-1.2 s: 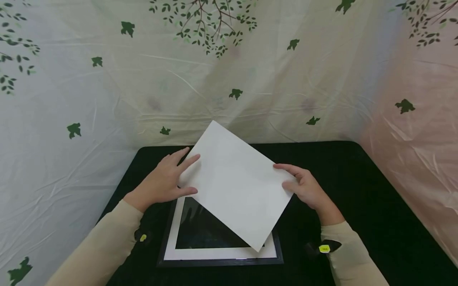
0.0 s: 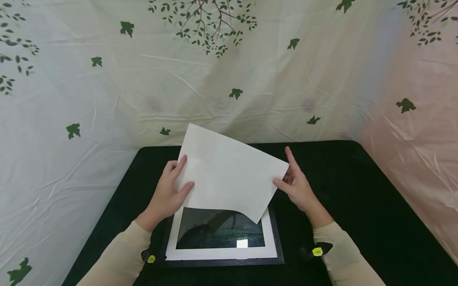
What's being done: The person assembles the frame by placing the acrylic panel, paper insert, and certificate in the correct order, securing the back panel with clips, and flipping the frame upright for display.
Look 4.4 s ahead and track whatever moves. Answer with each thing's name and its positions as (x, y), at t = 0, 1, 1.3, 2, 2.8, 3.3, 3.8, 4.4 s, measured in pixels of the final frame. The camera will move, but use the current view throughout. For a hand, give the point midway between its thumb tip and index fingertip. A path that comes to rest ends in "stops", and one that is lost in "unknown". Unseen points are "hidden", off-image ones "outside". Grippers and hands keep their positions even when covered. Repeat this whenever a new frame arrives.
white paper sheet: (229, 173) (226, 182) (228, 183) (223, 205) (222, 222) stops
left hand: (191, 170) (185, 182) (185, 187) (186, 207) (189, 222) (193, 227) unknown
right hand: (281, 163) (260, 180) (259, 180) (253, 198) (253, 213) (252, 216) (254, 216) (261, 222)

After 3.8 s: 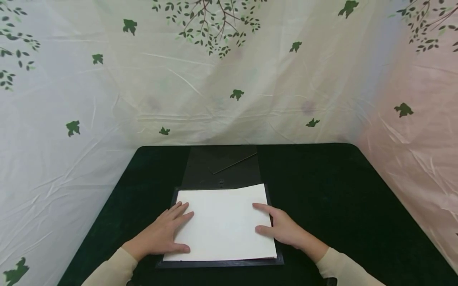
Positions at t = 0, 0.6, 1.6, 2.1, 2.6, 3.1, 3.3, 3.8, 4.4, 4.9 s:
right hand: (255, 216) (261, 222) (259, 226) (260, 221) (265, 177) (259, 171) (256, 173) (251, 175) (252, 171) (256, 170)

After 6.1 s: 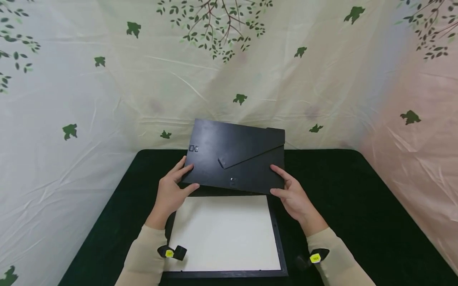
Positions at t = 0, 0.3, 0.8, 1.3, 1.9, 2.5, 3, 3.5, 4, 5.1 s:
black back panel with stand: (235, 156) (238, 158) (246, 147) (236, 150) (229, 152) (218, 155) (233, 164) (242, 176) (252, 166) (247, 153)
left hand: (196, 174) (197, 175) (205, 172) (221, 177) (214, 175) (198, 168) (196, 167) (205, 171) (206, 170) (231, 186)
right hand: (271, 177) (270, 178) (273, 172) (259, 181) (243, 192) (258, 183) (273, 173) (263, 181) (268, 173) (251, 170)

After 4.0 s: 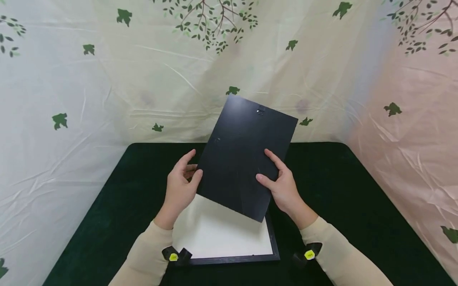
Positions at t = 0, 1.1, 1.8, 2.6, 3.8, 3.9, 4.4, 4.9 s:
black back panel with stand: (246, 156) (242, 143) (239, 143) (252, 162) (238, 185) (236, 188) (226, 208) (221, 215)
left hand: (200, 160) (226, 176) (219, 174) (225, 187) (193, 202) (189, 204) (180, 217) (181, 219)
right hand: (261, 163) (245, 160) (275, 149) (296, 154) (277, 178) (276, 181) (265, 197) (259, 201)

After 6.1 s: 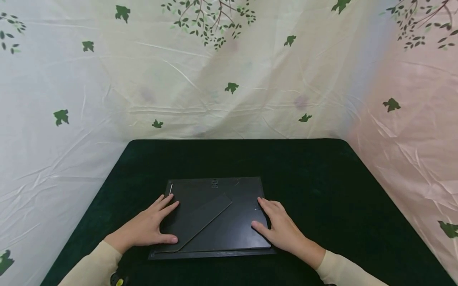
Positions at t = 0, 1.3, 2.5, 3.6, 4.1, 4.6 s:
black picture frame: (213, 217) (216, 214) (245, 185) stops
black back panel with stand: (215, 214) (217, 211) (245, 184) stops
left hand: (180, 219) (181, 212) (213, 183) unknown

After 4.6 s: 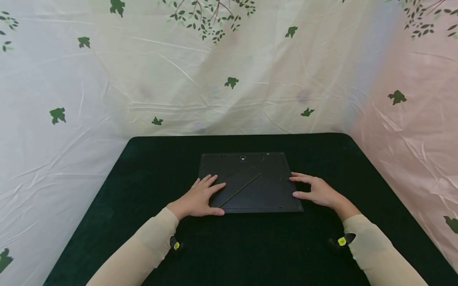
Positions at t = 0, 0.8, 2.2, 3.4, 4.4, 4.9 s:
right hand: (292, 185) (292, 170) (285, 168) (281, 155) (264, 158) (264, 159)

